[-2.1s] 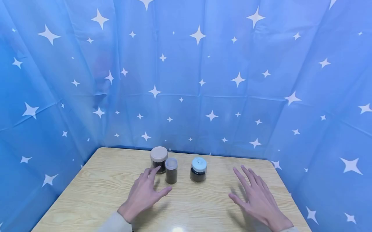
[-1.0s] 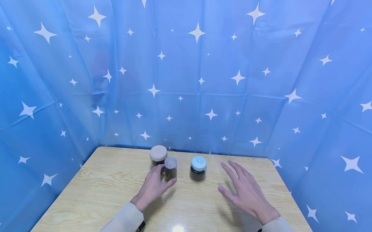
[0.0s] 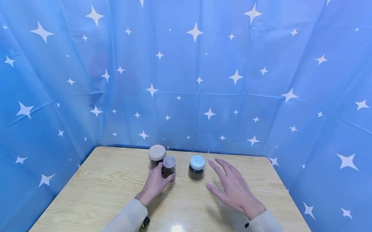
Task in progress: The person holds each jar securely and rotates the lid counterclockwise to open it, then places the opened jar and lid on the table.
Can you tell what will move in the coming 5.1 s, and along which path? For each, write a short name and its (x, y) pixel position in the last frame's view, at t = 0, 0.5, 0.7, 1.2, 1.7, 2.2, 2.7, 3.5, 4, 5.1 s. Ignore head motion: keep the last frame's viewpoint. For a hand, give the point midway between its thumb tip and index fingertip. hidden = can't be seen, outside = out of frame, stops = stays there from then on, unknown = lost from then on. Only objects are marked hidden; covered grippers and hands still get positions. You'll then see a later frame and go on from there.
small clear jar with dark contents: (169, 171) (169, 172) (170, 172) (174, 177) (179, 180) (185, 186) (186, 189) stops
translucent jar lid: (169, 161) (169, 161) (170, 162) (174, 167) (180, 169) (186, 173) (188, 178) (188, 178) stops
left hand: (175, 170) (175, 171) (176, 171) (181, 177) (186, 179) (193, 183) (194, 186) stops
right hand: (213, 173) (209, 174) (208, 174) (204, 175) (196, 176) (190, 176) (186, 177) (187, 178) (186, 177) (185, 181)

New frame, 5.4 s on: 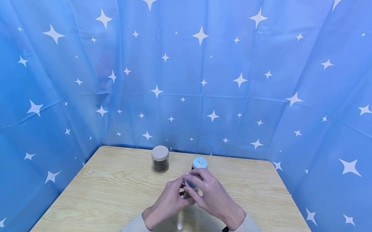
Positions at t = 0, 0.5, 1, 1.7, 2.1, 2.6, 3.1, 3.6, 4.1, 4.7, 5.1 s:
small clear jar with dark contents: (188, 193) (189, 195) (190, 197) (193, 200) (194, 202) (194, 202) (196, 201) (194, 200) (193, 195) stops
translucent jar lid: (191, 183) (192, 185) (194, 187) (197, 191) (199, 193) (199, 194) (200, 193) (198, 191) (196, 187) stops
left hand: (201, 190) (203, 191) (205, 195) (208, 200) (209, 204) (209, 206) (210, 205) (207, 203) (203, 192) stops
right hand: (189, 183) (189, 185) (189, 190) (192, 197) (193, 199) (195, 201) (197, 200) (194, 196) (192, 187) (195, 184) (195, 184)

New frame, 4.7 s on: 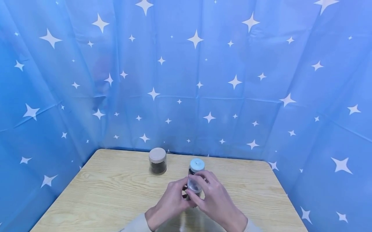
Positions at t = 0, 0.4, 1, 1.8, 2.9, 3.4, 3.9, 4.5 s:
right hand: (192, 184) (192, 185) (192, 186) (193, 188) (194, 192) (193, 191) stops

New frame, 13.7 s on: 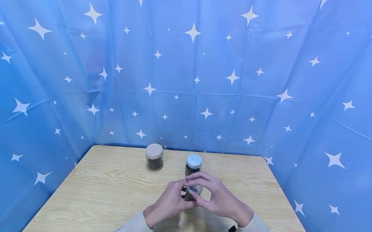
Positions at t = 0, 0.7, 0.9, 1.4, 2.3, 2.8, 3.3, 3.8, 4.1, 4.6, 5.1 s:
right hand: (194, 191) (191, 187) (191, 185) (191, 187) (191, 187) (192, 189) (193, 190) (192, 189) (192, 190) (189, 185) (190, 185)

